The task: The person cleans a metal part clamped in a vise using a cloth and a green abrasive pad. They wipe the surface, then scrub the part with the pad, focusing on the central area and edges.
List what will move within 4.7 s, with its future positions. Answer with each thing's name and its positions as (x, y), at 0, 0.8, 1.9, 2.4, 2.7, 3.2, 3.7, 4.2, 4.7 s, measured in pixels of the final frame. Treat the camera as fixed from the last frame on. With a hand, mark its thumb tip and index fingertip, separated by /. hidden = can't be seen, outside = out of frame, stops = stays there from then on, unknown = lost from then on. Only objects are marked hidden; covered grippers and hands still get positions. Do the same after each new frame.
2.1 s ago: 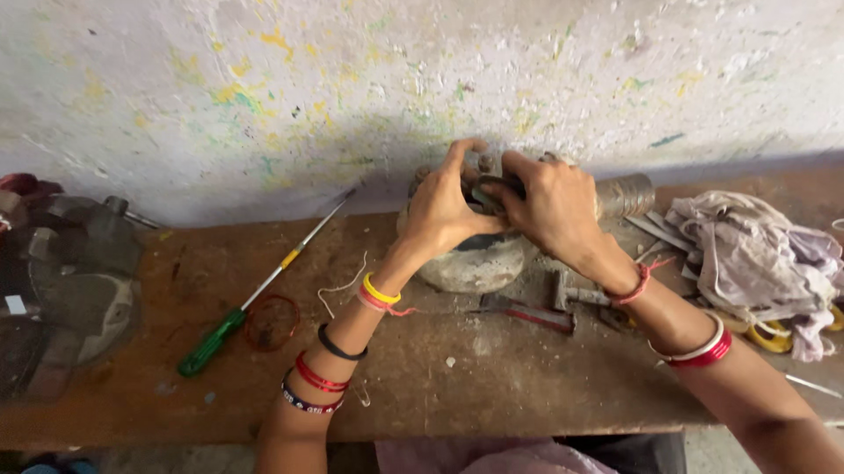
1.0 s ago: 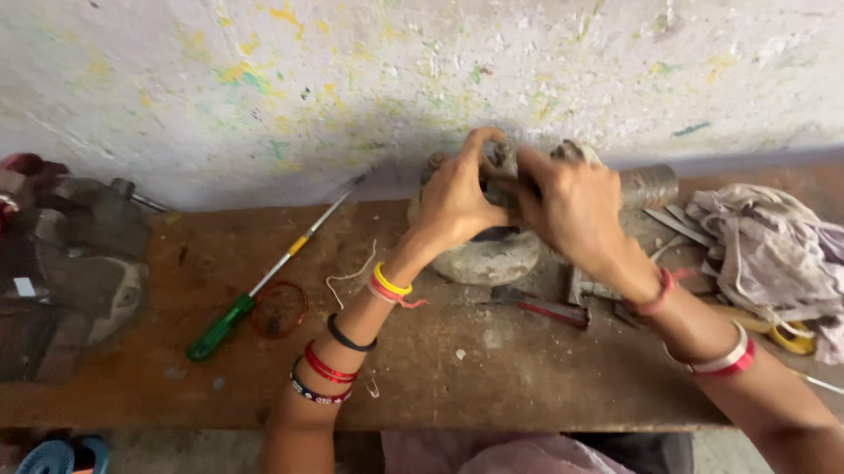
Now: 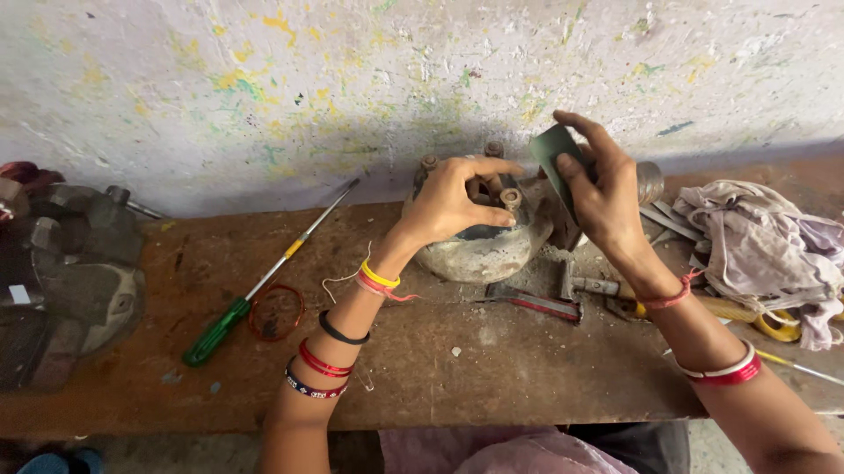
green abrasive pad: (561, 161) (550, 182) (549, 174) (527, 202) (528, 204) (501, 201) (518, 207) (496, 201) (581, 193)
left hand: (509, 225)/(517, 176) (509, 217)/(508, 191) (503, 216)/(511, 182) (512, 212)/(509, 188) (509, 211)/(512, 184) (503, 211)/(512, 187) (487, 198)/(512, 188) (483, 201)/(510, 187) (469, 190)/(509, 183)
right hand: (560, 159)/(557, 114) (532, 191)/(555, 143) (540, 174)/(557, 173) (520, 209)/(536, 200) (528, 210)/(546, 200) (501, 210)/(533, 202) (503, 216)/(533, 205) (490, 211)/(515, 204) (562, 200)/(594, 197)

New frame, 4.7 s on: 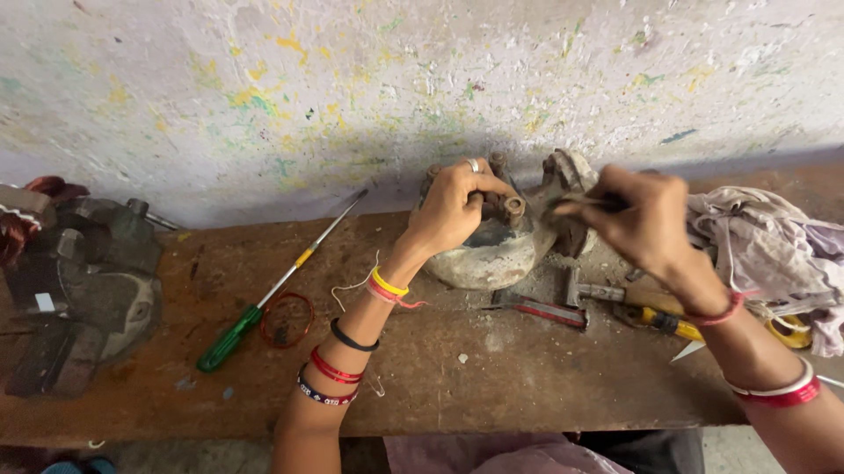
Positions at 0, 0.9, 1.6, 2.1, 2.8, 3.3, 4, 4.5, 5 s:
green abrasive pad: (583, 203) (508, 214) (527, 214) (529, 214) (504, 213) (503, 215) (501, 208) (565, 185) (571, 188)
left hand: (475, 200)/(513, 194) (489, 206)/(513, 197) (492, 203)/(516, 194) (491, 203)/(515, 196) (490, 205)/(512, 193) (489, 205)/(509, 193) (493, 209)/(511, 193) (534, 222)/(490, 204) (518, 218)/(515, 206)
right hand: (564, 210)/(596, 206) (510, 217)/(520, 203) (508, 217)/(536, 213) (534, 224)/(563, 219) (507, 219)/(527, 213) (513, 218)/(538, 219) (511, 209)/(532, 208) (558, 181)/(582, 194) (560, 182)/(585, 195)

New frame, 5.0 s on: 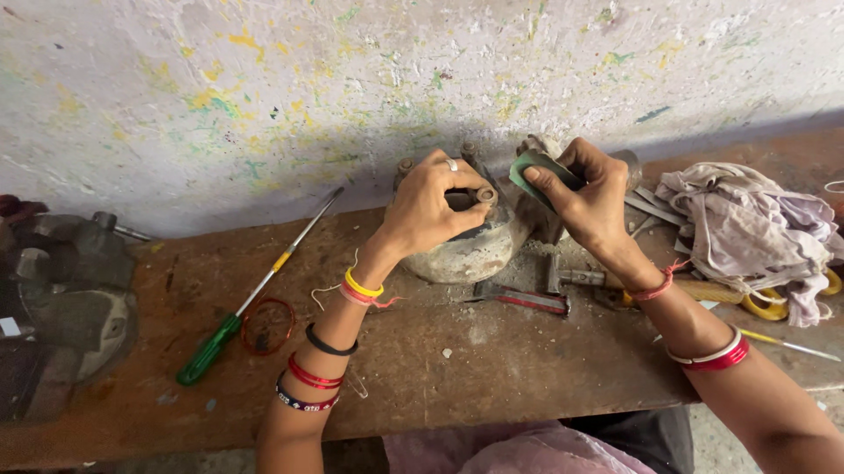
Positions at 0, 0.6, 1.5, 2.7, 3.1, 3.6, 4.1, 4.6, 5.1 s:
green abrasive pad: (541, 175) (688, 136) (487, 210) (499, 207) (497, 214) (499, 213) (503, 205) (502, 217) (495, 207)
left hand: (488, 210)/(484, 197) (488, 216)/(471, 188) (452, 206)/(489, 187) (448, 204)/(490, 190) (442, 200)/(483, 188) (446, 204)/(482, 190) (451, 207)/(484, 192) stops
right hand: (529, 169)/(555, 181) (725, 114)/(692, 111) (489, 221)/(501, 207) (496, 211)/(515, 199) (514, 217)/(523, 205) (510, 211)/(518, 201) (511, 208)/(517, 190) (511, 218)/(520, 207) (505, 209)/(515, 198)

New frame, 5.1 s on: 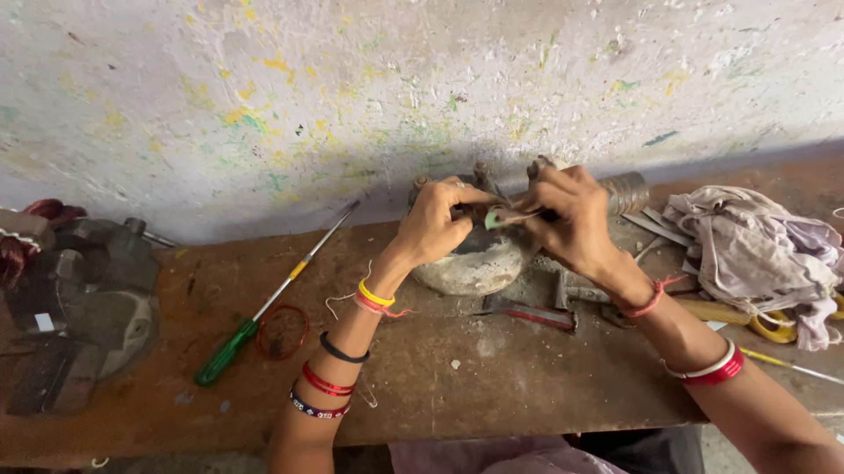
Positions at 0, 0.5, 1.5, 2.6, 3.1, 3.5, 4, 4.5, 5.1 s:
green abrasive pad: (508, 217) (510, 225) (511, 228) (516, 224) (515, 227) (533, 204) (539, 202) (503, 222) (495, 217)
left hand: (469, 214)/(500, 198) (463, 215)/(495, 202) (466, 216)/(496, 204) (465, 217)/(498, 203) (464, 216)/(499, 200) (493, 219)/(486, 200) (488, 234)/(509, 185) (463, 220)/(506, 200) (465, 214)/(500, 194)
right hand: (517, 220)/(527, 209) (518, 225)/(533, 219) (516, 222)/(530, 216) (513, 228)/(530, 219) (521, 233)/(537, 218) (526, 203)/(544, 201) (530, 201)/(547, 201) (500, 225)/(523, 216) (500, 222)/(525, 215)

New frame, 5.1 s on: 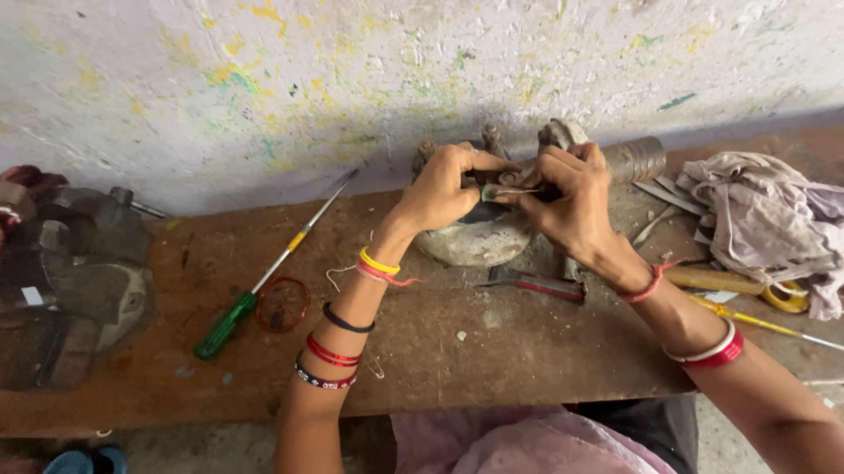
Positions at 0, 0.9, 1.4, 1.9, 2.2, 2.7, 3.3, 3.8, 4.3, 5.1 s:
green abrasive pad: (506, 192) (512, 204) (518, 190) (541, 180) (558, 170) (530, 181) (522, 178) (514, 174) (504, 168) (493, 169)
left hand: (474, 189)/(511, 168) (471, 191)/(513, 174) (474, 191)/(513, 173) (483, 200)/(511, 170) (526, 201)/(493, 173) (514, 206)/(498, 176) (515, 204)/(497, 181) (511, 202)/(488, 123) (512, 202)/(488, 118) (505, 199)/(484, 121)
right hand: (511, 198)/(538, 190) (512, 202)/(541, 197) (513, 193)/(541, 192) (538, 176)/(555, 180) (551, 164)/(573, 170) (517, 179)/(544, 171) (515, 167)/(551, 170) (508, 170)/(541, 169) (508, 169)/(534, 166) (502, 169)/(529, 169)

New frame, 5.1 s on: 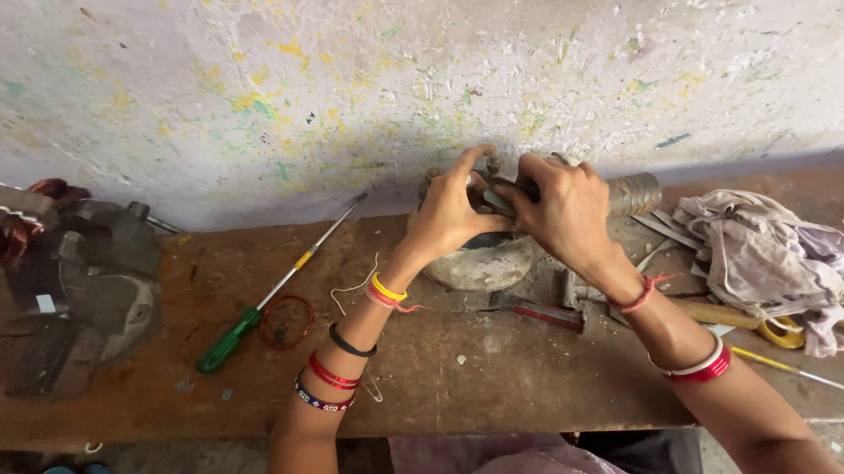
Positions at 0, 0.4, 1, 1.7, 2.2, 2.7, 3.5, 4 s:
green abrasive pad: (501, 195) (501, 197) (508, 211) (496, 193) (508, 204) (531, 169) (513, 189) (515, 202)
left hand: (512, 224)/(494, 149) (513, 226)/(498, 154) (510, 227)/(500, 155) (512, 223)/(495, 149) (509, 223)/(496, 149) (524, 229)/(482, 138) (518, 226)/(480, 129) (518, 230)/(480, 129)
right hand: (510, 195)/(536, 196) (506, 197)/(532, 196) (498, 198)/(527, 195) (500, 186)/(526, 183) (498, 191)/(526, 189) (522, 167)/(542, 178) (505, 194)/(535, 198) (504, 190)/(526, 186)

